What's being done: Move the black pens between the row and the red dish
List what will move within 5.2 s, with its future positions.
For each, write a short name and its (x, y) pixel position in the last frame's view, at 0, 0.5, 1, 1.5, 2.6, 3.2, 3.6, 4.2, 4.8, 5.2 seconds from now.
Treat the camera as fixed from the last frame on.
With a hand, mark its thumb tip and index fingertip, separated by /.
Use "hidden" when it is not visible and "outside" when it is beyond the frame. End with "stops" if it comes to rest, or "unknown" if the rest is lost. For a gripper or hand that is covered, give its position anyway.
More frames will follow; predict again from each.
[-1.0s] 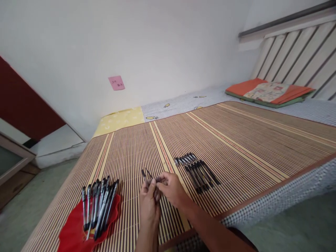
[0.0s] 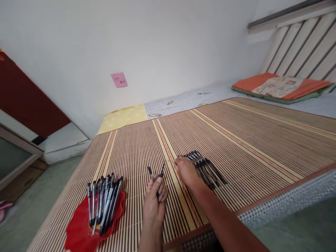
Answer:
black pen (clear barrel with black grip): (152, 178) (154, 178) (156, 178) (158, 178) (171, 184) (172, 184) (176, 186) (170, 188) (166, 186) (169, 185)
thin black ink refill: (161, 176) (164, 174) (168, 174) (166, 182) (182, 158) (184, 160) (186, 165) hidden hidden hidden
small silver pen tip: (176, 164) (173, 155) (173, 160) (171, 165) (194, 144) (194, 146) (194, 146) (172, 166) (161, 166) (167, 166)
left hand: (162, 178)/(159, 180) (163, 178)/(161, 180) (166, 179)/(164, 181) (166, 180)/(165, 189) (171, 180)/(178, 185) (173, 182)/(177, 191) (177, 183)/(180, 185) (170, 179)/(174, 184) (166, 181)/(164, 178) (170, 182)/(168, 178)
right hand: (178, 165)/(175, 166) (175, 160)/(172, 157) (173, 160)/(171, 158) (171, 165)/(169, 165) (194, 144)/(194, 145) (195, 145)/(195, 145) (192, 148)/(189, 147) (180, 157)/(175, 160) (172, 155)/(164, 159) (170, 161)/(165, 163)

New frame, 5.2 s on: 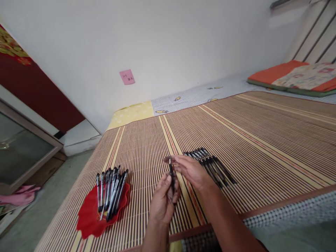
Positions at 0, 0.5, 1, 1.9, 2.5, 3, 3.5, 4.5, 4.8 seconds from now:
left hand: (173, 176)/(171, 173) (176, 176)/(178, 177) (171, 173)/(173, 170) (172, 176)/(172, 174) (173, 176)/(171, 173) (173, 176)/(172, 172) (174, 176)/(171, 173) (175, 176)/(176, 178) (176, 177)/(173, 177)
right hand: (174, 156)/(168, 158) (179, 152)/(171, 158) (174, 152)/(166, 158) (170, 163)/(169, 163) (171, 162)/(170, 160) (172, 162)/(170, 161) (173, 158)/(171, 161) (171, 162)/(172, 163) (173, 160)/(170, 162)

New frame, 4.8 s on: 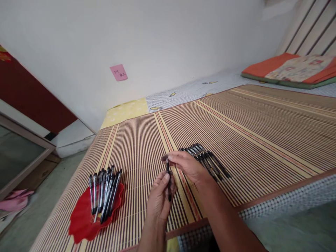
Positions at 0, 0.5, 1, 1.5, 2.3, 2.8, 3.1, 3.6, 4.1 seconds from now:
black pen (clear barrel with black grip): (169, 181) (170, 179) (169, 177) (156, 175) (157, 174) (162, 175) (166, 174) (167, 171) (165, 175)
clear and black pen cap: hidden hidden hidden hidden (175, 154) (173, 150) (174, 147) (170, 152) (165, 159)
left hand: (170, 175)/(167, 175) (171, 175)/(175, 175) (173, 174)/(174, 176) (161, 170)/(159, 172) (158, 169)/(160, 172) (165, 171)/(163, 173) (170, 172)/(168, 173) (171, 173)/(169, 173) (166, 173)/(167, 177)
right hand: (167, 157)/(164, 160) (169, 156)/(166, 157) (165, 156)/(164, 158) (175, 157)/(174, 155) (178, 159)/(176, 160) (170, 152)/(171, 150) (173, 147)/(174, 146) (170, 153)/(170, 151) (165, 162)/(165, 160)

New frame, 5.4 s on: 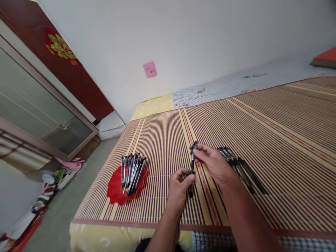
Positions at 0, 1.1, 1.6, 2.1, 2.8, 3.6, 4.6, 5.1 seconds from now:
black pen (clear barrel with black grip): (192, 172) (123, 167) (122, 174) stops
clear and black pen cap: (194, 149) (123, 152) (122, 162) stops
black pen (clear barrel with black grip): hidden hidden hidden hidden (224, 175) (224, 175) (209, 178) (209, 178)
left hand: (194, 176)/(192, 175) (130, 167)/(129, 165) (128, 168)/(126, 169) (124, 160)/(124, 164) (170, 161)/(168, 166) (174, 162)/(171, 167) (176, 163)/(174, 168) (187, 167)/(184, 173)
right hand: (192, 150)/(193, 150) (204, 143)/(203, 146) (202, 144)/(202, 147) (204, 141)/(203, 144) (187, 174)/(186, 175) (222, 165)/(219, 166) (217, 172)/(220, 172) (215, 174)/(215, 174)

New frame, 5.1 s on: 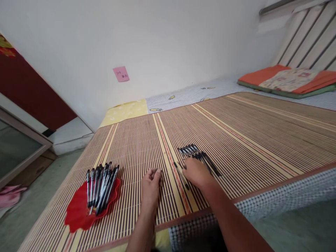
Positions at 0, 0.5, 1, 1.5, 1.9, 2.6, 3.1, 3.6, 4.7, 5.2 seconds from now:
black pen (clear barrel with black grip): (181, 176) (181, 176) (165, 180) (162, 180) stops
thin black ink refill: (180, 168) (160, 175) (151, 175) (153, 175) (154, 176) (155, 174) (161, 174) (165, 173) (164, 179) (165, 180)
small silver pen tip: hidden hidden hidden hidden hidden (179, 162) (179, 164) (167, 161) (167, 161) (167, 164)
left hand: (161, 168)/(160, 175) (160, 167)/(159, 174) (151, 166)/(151, 171) (153, 167)/(153, 170) (154, 167)/(154, 170) (157, 167)/(157, 171) (164, 170)/(164, 172) (166, 171)/(167, 174) (166, 170)/(168, 175) (167, 171)/(168, 177)
right hand: (186, 170)/(187, 170) (173, 170)/(174, 171) (163, 176)/(164, 175) (183, 159)/(183, 160) (187, 159)/(181, 161) (182, 161)/(179, 161) (179, 163)/(177, 163) (166, 160)/(168, 159) (167, 162)/(168, 161) (167, 166)/(169, 164)

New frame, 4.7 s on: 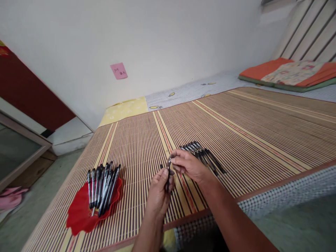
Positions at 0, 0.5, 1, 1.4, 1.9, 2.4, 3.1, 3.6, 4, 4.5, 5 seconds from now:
black pen (clear barrel with black grip): (164, 176) (164, 176) (164, 176) (165, 177) (169, 172) (171, 171) (174, 172) (175, 174) (171, 175) (173, 174) (174, 173)
thin black ink refill: (168, 178) (169, 179) (168, 177) (181, 157) (188, 146) (187, 149) (187, 151) hidden hidden hidden hidden
small silver pen tip: (170, 160) (170, 163) (170, 160) (191, 142) (203, 137) (199, 137) (199, 133) (177, 151) (173, 154) stops
left hand: (169, 169)/(171, 174) (170, 170)/(172, 175) (165, 167)/(165, 173) (169, 176)/(163, 176) (170, 173)/(170, 174) (171, 172)/(173, 172) (172, 173)/(175, 173) (175, 172)/(174, 166) (172, 171)/(172, 166) (176, 171)/(175, 167) (175, 172)/(174, 166)
right hand: (171, 160)/(171, 159) (171, 164)/(172, 162) (169, 161)/(170, 160) (187, 143)/(189, 145) (199, 135)/(200, 138) (196, 136)/(198, 137) (197, 136)/(198, 135) (176, 154)/(174, 153) (176, 153)/(170, 151) (176, 153)/(173, 154) (175, 156)/(172, 155)

